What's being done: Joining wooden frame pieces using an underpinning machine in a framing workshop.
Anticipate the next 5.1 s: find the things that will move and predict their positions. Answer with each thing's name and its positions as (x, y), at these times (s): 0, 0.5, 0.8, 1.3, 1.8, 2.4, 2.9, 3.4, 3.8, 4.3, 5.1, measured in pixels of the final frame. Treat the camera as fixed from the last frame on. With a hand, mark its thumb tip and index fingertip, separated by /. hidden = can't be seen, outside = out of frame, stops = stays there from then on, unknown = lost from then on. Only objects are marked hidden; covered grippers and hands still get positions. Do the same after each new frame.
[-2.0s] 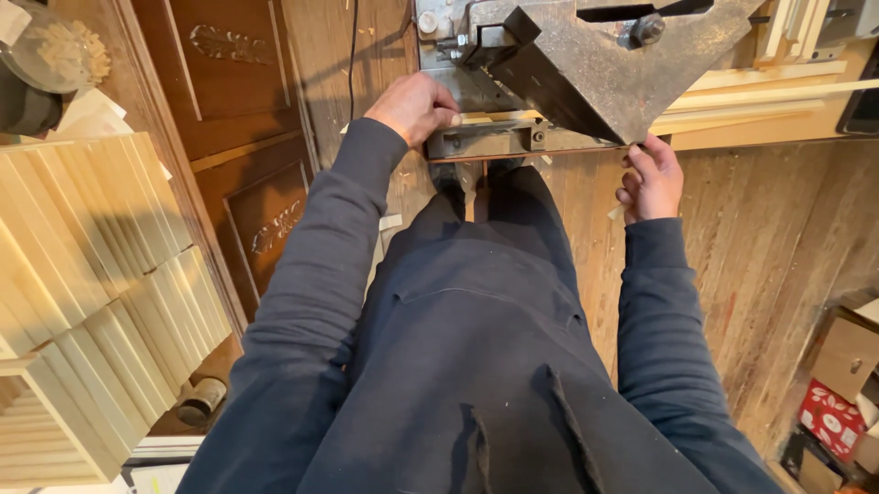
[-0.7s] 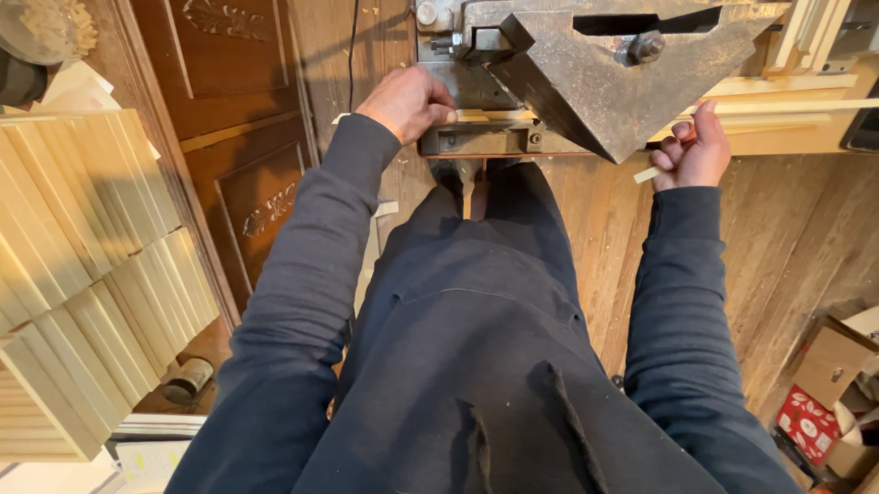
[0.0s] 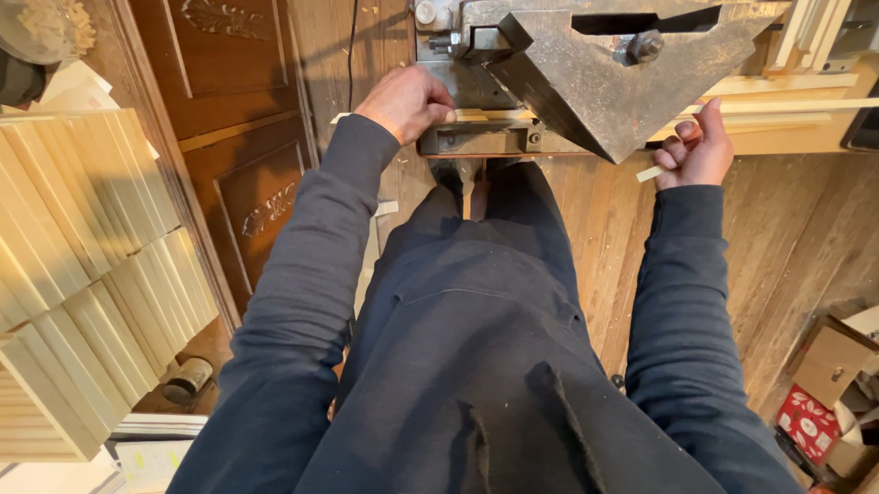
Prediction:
long thin wooden moulding strip: (731, 107) (694, 115) (687, 115) (639, 114) (635, 116) (634, 117) (718, 110) (733, 114) (727, 110) (754, 104) (575, 118)
short pale wooden piece: (650, 173) (677, 166) (673, 166) (662, 161) (660, 158) (649, 155) (701, 161) (709, 160) (709, 157) (691, 189) hidden
left hand: (448, 116)/(447, 108) (448, 118)/(447, 109) (442, 118)/(442, 112) (445, 127)/(446, 116) (448, 129)/(446, 118) (450, 127)/(450, 112) (476, 114)/(472, 107) (477, 113)/(476, 109) (479, 111)/(475, 108) (481, 114)/(477, 109) (464, 95)/(467, 96)
right hand: (722, 100)/(700, 109) (754, 97)/(735, 112) (751, 102)/(736, 113) (731, 94)/(713, 102) (721, 101)/(707, 104) (718, 97)/(701, 105) (768, 97)/(754, 104) (786, 99)/(767, 105) (786, 97)/(767, 102) (782, 126)/(749, 136) (477, 130)/(474, 108)

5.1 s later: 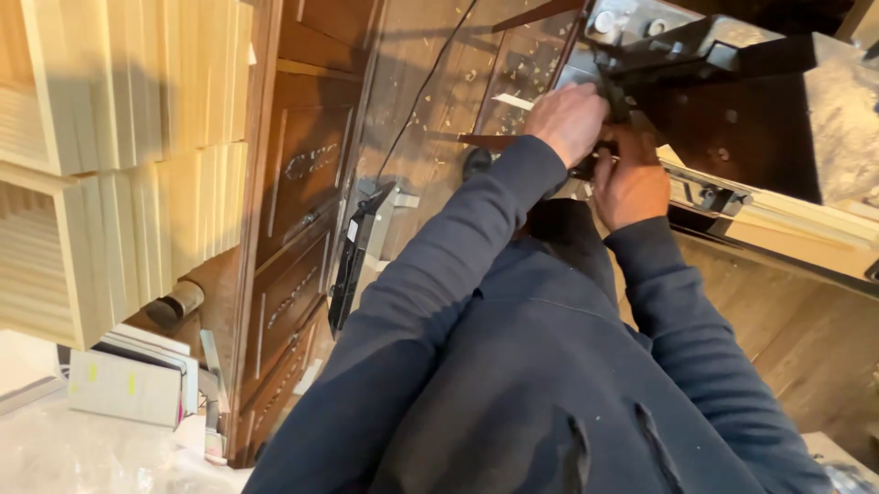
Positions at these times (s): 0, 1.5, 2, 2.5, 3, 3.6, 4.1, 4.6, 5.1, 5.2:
long thin wooden moulding strip: (700, 176) (701, 168) (702, 166) (701, 171) (709, 174) outside (872, 219) (857, 221) (849, 222) (844, 217)
short pale wooden piece: hidden hidden hidden hidden hidden (604, 319) (655, 275) hidden hidden hidden
left hand: (591, 121)/(591, 123) (604, 124)/(595, 115) (600, 120)/(592, 112) (597, 119)/(588, 110) (590, 114)/(595, 113) (605, 140)/(609, 134) stops
right hand: (601, 155)/(608, 134) (607, 146)/(612, 125) (614, 139)/(611, 125) (612, 135)/(609, 125) (613, 142)/(624, 126) (614, 292)/(602, 290) (670, 269)/(664, 284) (751, 184)/(755, 175) (722, 194)/(734, 177) (722, 195)/(736, 177)

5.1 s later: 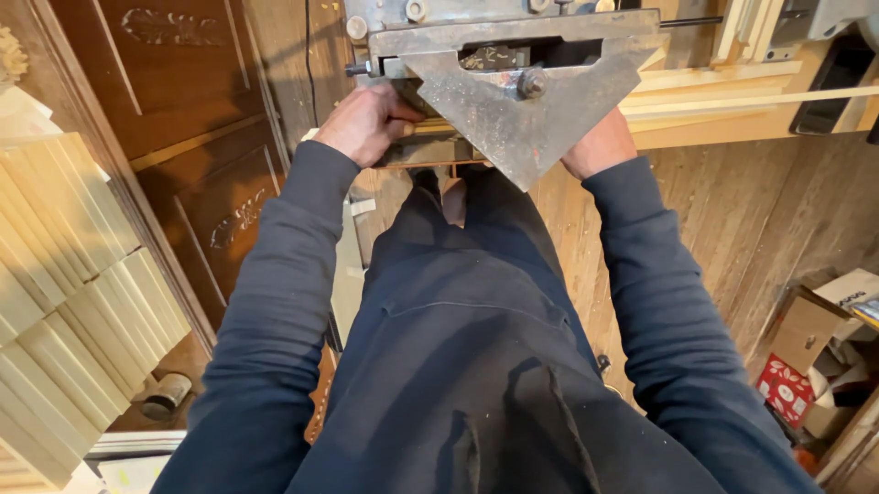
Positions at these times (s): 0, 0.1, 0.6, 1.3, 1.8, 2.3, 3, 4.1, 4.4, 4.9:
long thin wooden moulding strip: (659, 108) (653, 106) (654, 105) (650, 111) (645, 108) (633, 104) (666, 86) (636, 89) (633, 92) (635, 84)
right hand: (544, 124)/(551, 103) (543, 126)/(551, 102) (549, 124)/(552, 100) (538, 131)/(541, 101) (526, 125)/(534, 101) (519, 123)/(525, 101) (527, 132)/(537, 101) (526, 117)/(530, 91) (529, 114)/(533, 90) (530, 109)/(531, 89)

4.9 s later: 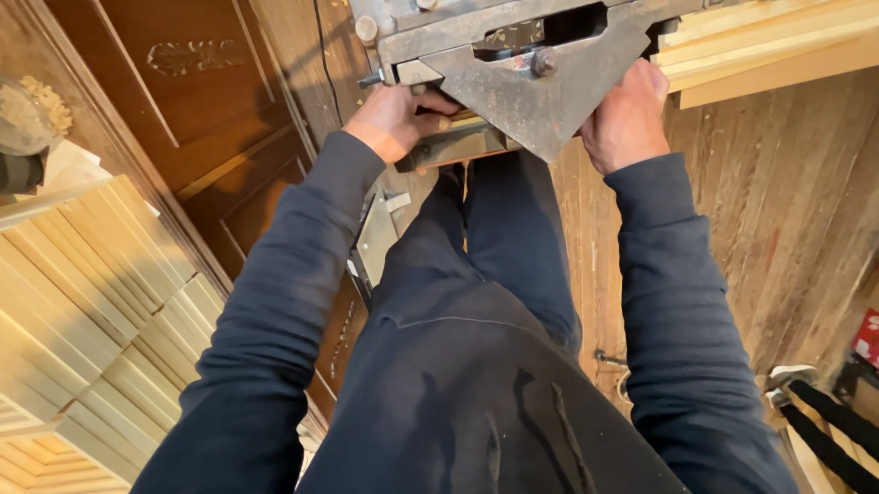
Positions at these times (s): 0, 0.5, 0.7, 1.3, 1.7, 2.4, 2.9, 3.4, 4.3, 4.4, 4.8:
long thin wooden moulding strip: (700, 63) (694, 69) (687, 72) (694, 67) (709, 64) (700, 66) (690, 73) (686, 76) stops
left hand: (444, 126)/(450, 115) (438, 125)/(446, 109) (439, 127)/(447, 108) (437, 126)/(444, 112) (440, 125)/(445, 108) (437, 125)/(443, 109) (439, 127)/(445, 110) (440, 121)/(445, 107) (428, 137)/(431, 118) stops

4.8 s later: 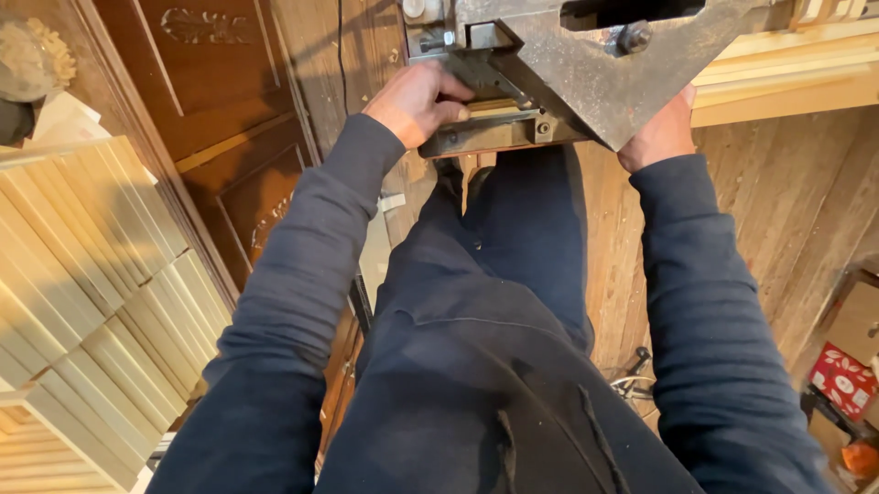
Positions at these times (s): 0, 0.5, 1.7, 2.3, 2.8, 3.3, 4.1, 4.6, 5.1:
long thin wooden moulding strip: (725, 73) (738, 70) (804, 67) (752, 75) (494, 111) stops
right hand: (603, 100)/(609, 73) (608, 110)/(617, 77) (654, 84)/(656, 66) (533, 174)/(551, 171) (524, 137)/(523, 155) (519, 131)/(518, 99) (537, 209)/(540, 210) (527, 225)/(531, 221) (511, 137)/(519, 97)

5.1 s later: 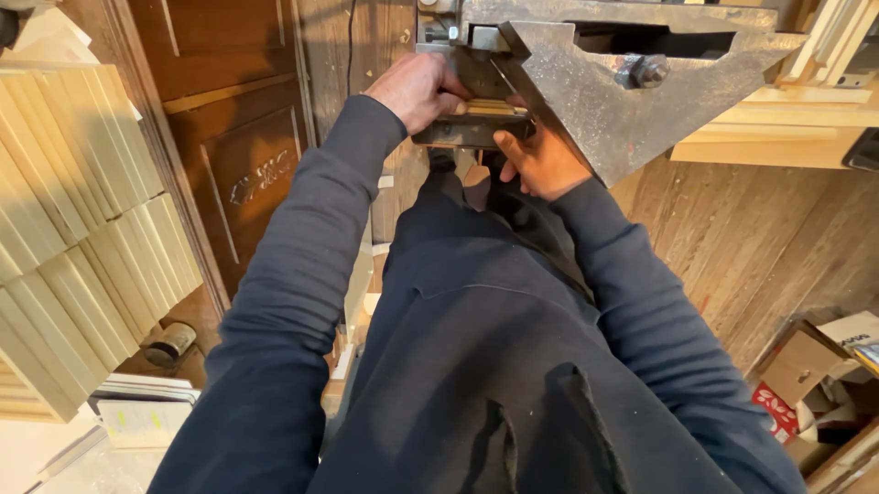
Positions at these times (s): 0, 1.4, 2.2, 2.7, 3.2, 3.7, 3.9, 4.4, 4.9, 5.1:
long thin wooden moulding strip: (492, 107) (520, 115) (438, 113) (431, 112) (427, 111) (441, 110) (450, 116) (507, 112) (498, 109) (435, 102)
left hand: (460, 108)/(464, 96) (464, 103)/(465, 89) (338, 117)/(329, 84) (369, 109)/(357, 95) (364, 104)/(357, 94) (276, 107)/(290, 74) (437, 106)/(438, 96) (452, 110)/(453, 95) (438, 105)/(431, 94) (416, 101)/(404, 93)
right hand: (501, 134)/(515, 98) (454, 153)/(480, 89) (461, 163)/(464, 108) (453, 169)/(460, 111) (450, 172)/(456, 112) (464, 169)/(473, 107) (465, 166)/(474, 102) (447, 165)/(470, 96) (436, 148)/(464, 92) (436, 140)/(461, 87)

